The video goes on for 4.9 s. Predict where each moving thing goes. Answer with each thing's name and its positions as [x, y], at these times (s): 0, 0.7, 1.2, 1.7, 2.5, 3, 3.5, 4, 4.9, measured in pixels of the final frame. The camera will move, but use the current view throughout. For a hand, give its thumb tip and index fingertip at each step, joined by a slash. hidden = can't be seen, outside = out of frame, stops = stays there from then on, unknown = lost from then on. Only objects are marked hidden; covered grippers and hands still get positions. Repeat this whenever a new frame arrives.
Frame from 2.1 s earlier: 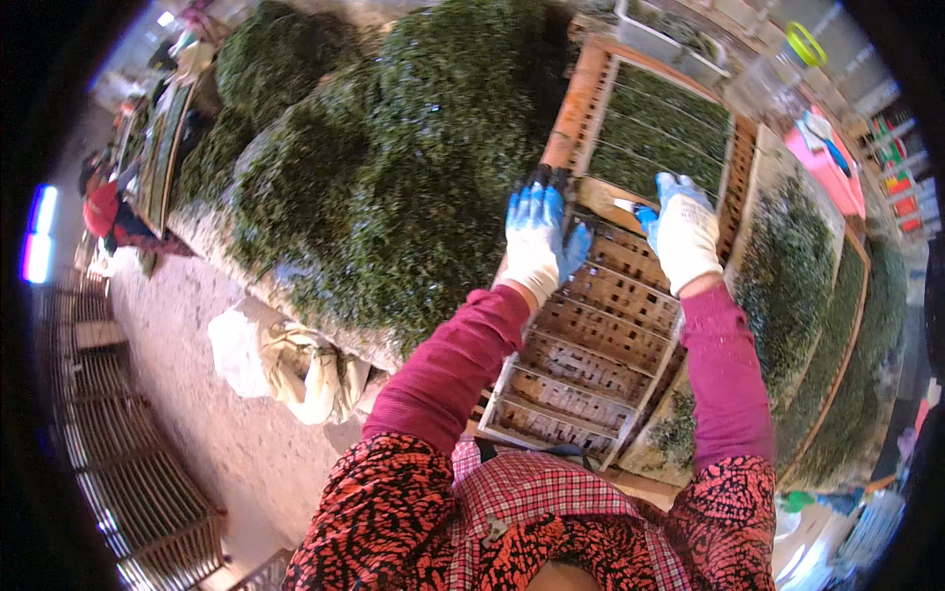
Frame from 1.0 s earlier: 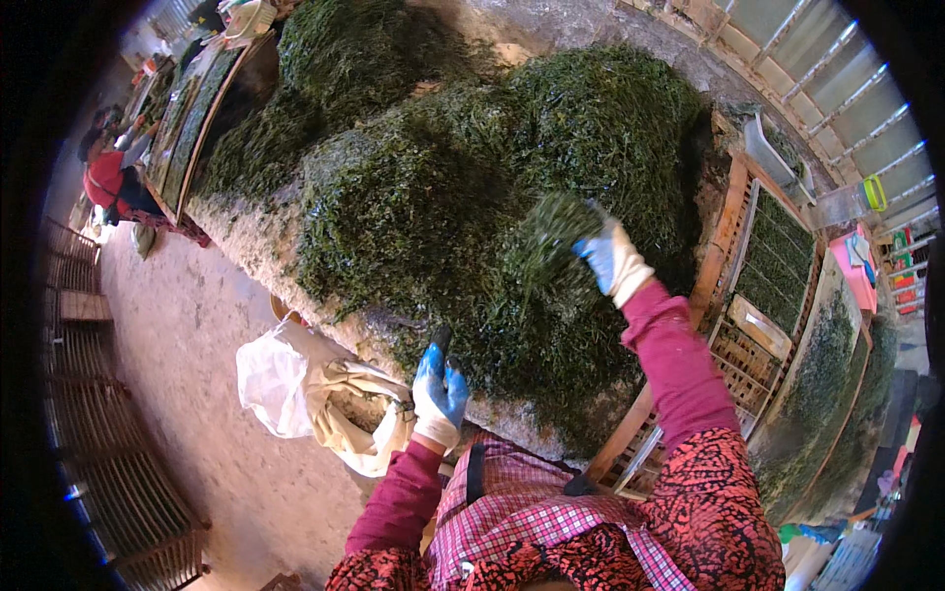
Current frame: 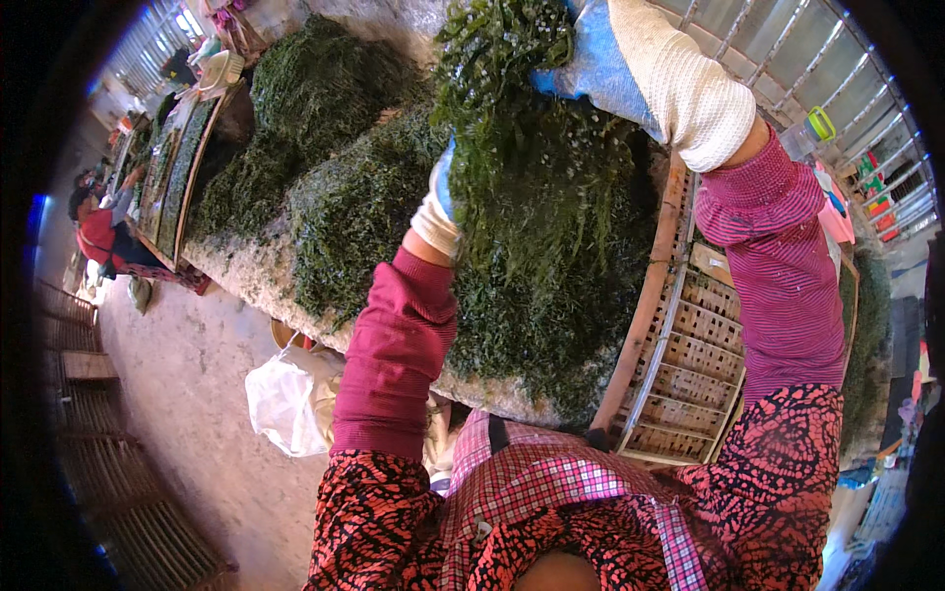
bunch of long seaweed strands: [514, 126] [562, 192] [601, 125] outside [670, 285] [713, 282] [702, 297] stops
left hand: [439, 144]/[474, 110] [532, 99]/[575, 109] [687, 31]/[716, 13] unknown
right hand: outside [618, 203]/[589, 188] [554, 224]/[556, 164] [575, 319]/[573, 310] [712, 335]/[681, 295] [743, 298]/[740, 295] [736, 309]/[743, 304] [731, 336]/[730, 315] [871, 317]/[873, 304]

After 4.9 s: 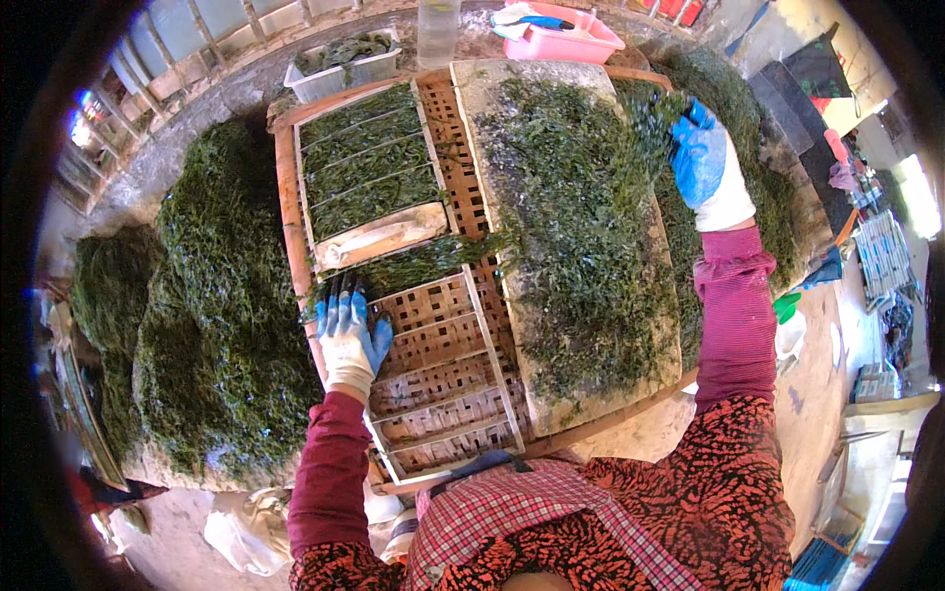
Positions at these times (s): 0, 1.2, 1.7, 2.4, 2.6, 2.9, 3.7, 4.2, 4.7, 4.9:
wooden press block with handle: [381, 236] [381, 236] [381, 236] [381, 236] [381, 236] [381, 236] [381, 236] [371, 241] [376, 278] [377, 289]
bunch of long seaweed strands: [406, 267] [380, 279] [379, 281] [404, 264] [354, 287] [336, 294] [367, 283] [372, 281] [366, 257] [363, 248]
handful of chopped seaweed: [653, 126] [410, 267] [413, 266] [432, 254] hidden hidden hidden hidden hidden hidden
left hand: [382, 322]/[356, 292] [392, 321]/[380, 297] [421, 306]/[408, 284] [470, 303]/[457, 284] [436, 304]/[424, 287] [398, 321]/[376, 307] [416, 313]/[384, 291] [381, 306]/[367, 297] [334, 333]/[326, 328] [320, 385]/[297, 375]
right hand: [671, 112]/[665, 92] [452, 276]/[432, 234] [453, 294]/[433, 271] [359, 309]/[339, 294] [391, 285]/[373, 267] [351, 293]/[331, 272] [416, 275]/[394, 259] [402, 254]/[395, 233] [389, 270]/[396, 257] [337, 308]/[328, 289]

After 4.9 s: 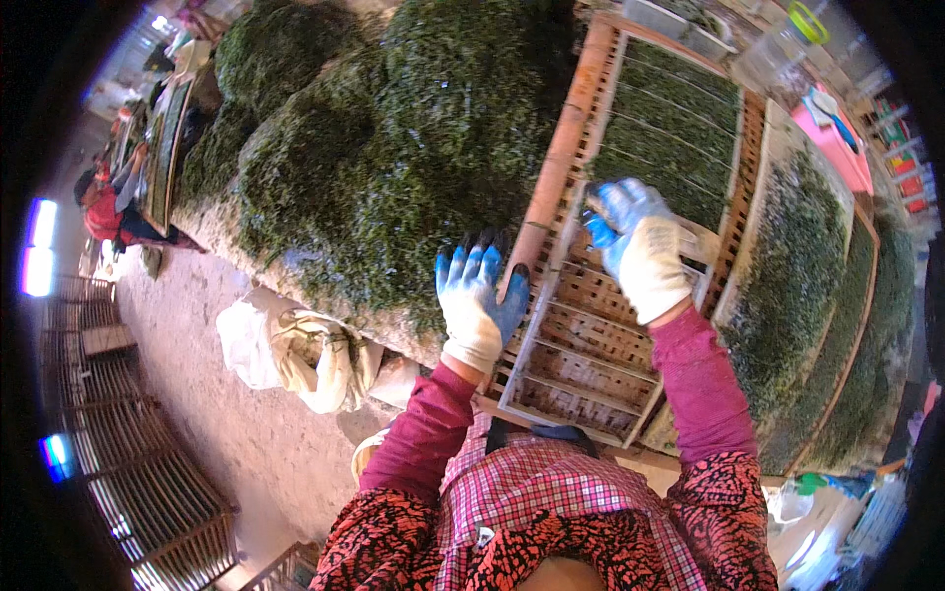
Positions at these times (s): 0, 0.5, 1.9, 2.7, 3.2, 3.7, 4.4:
bunch of long seaweed strands: hidden [414, 214] [260, 123] [307, 140] [192, 79] [320, 266] [629, 269]
left hand: [515, 271]/[497, 245] [364, 310]/[355, 295] [202, 133]/[284, 95] [254, 90]/[304, 89] unknown
right hand: [597, 219]/[602, 196] [434, 236]/[417, 199] [256, 76]/[231, 54] [349, 224]/[323, 178] [447, 260]/[453, 233] [369, 159]/[364, 118] [693, 284]/[683, 264]

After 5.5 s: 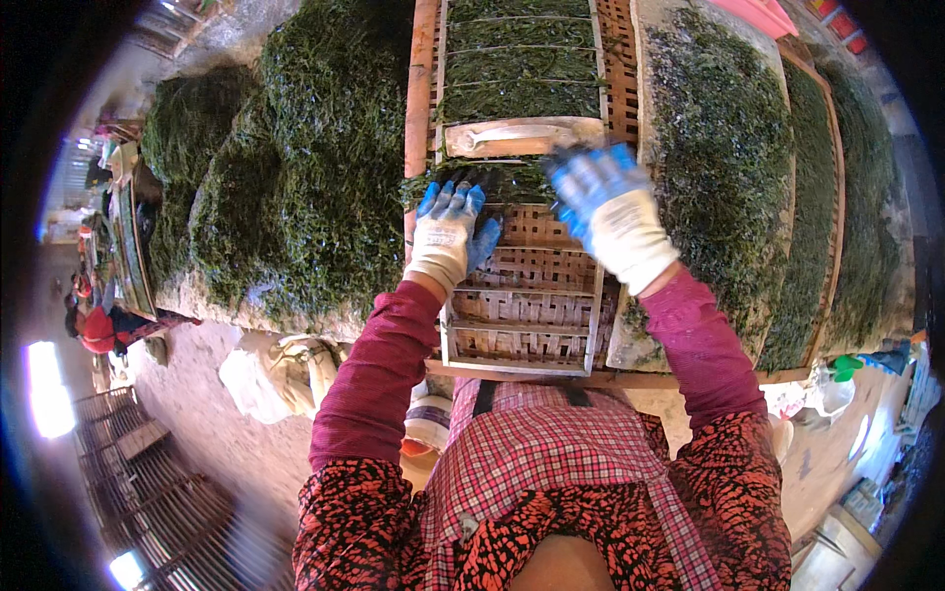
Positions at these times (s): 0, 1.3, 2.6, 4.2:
bunch of long seaweed strands: [509, 183] [527, 176] [533, 183] [536, 179]
handful of chopped seaweed: hidden [812, 82] [559, 181] hidden
left hand: [489, 223]/[474, 190] [489, 223]/[475, 190] [523, 225]/[519, 199] [513, 223]/[504, 201]
right hand: [574, 208]/[561, 170] [855, 97]/[858, 69] [593, 227]/[589, 204] [440, 192]/[429, 146]

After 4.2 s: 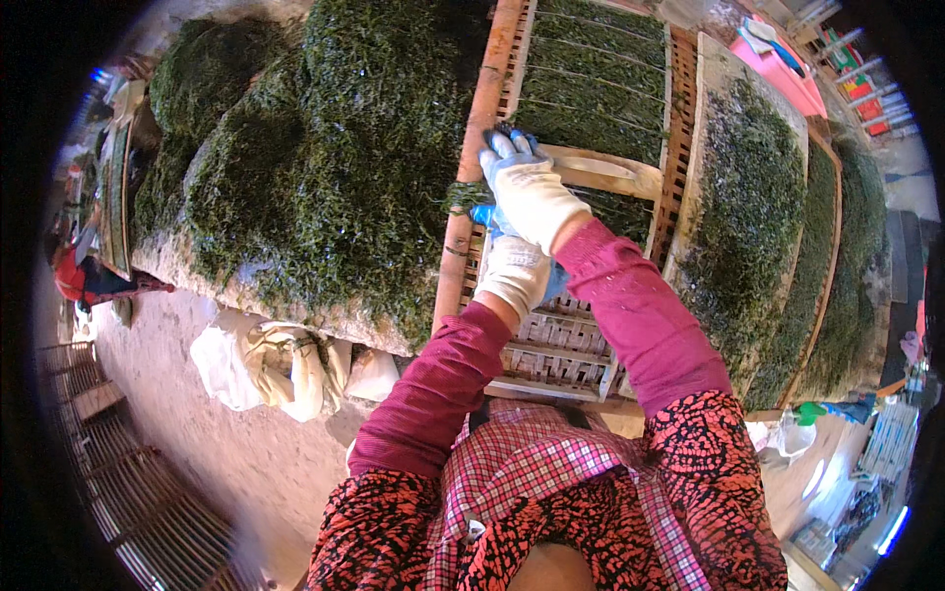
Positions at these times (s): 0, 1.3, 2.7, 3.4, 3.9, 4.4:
bunch of long seaweed strands: hidden hidden hidden [290, 146] [253, 117] [250, 155]
left hand: [550, 247]/[542, 223] [532, 232]/[517, 213] [312, 308]/[282, 284] [270, 280]/[264, 266] [183, 173]/[196, 138] [205, 170]/[254, 136]
right hand: [488, 203]/[487, 153] [608, 211]/[612, 199] [363, 256]/[338, 233] [287, 101]/[283, 98] [255, 106]/[262, 78] [258, 128]/[249, 115]

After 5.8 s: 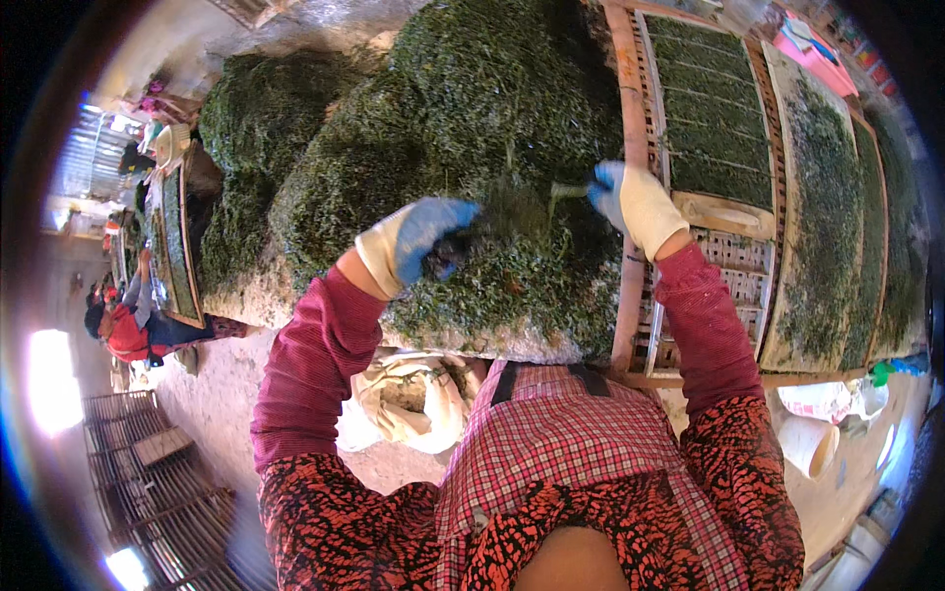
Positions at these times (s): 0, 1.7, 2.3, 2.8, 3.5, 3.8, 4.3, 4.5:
bunch of long seaweed strands: [509, 214] [692, 246] [701, 247] [700, 246] [707, 247] [684, 253] [710, 249] [714, 248]
handful of chopped seaweed: hidden hidden hidden [839, 261] [850, 223] [708, 232] [727, 250] [726, 249]
left hand: [463, 247]/[481, 224] [665, 286]/[659, 256] [674, 291]/[663, 251] [664, 288]/[658, 252] [679, 289]/[668, 251] [686, 297]/[675, 270] [684, 279]/[673, 258] [697, 283]/[689, 261]
right hand: [592, 189]/[601, 175] [735, 244]/[726, 247] [732, 289]/[723, 264] [823, 278]/[827, 259] [860, 239]/[866, 214] [713, 245]/[712, 221] [757, 274]/[750, 249] [746, 289]/[739, 265]

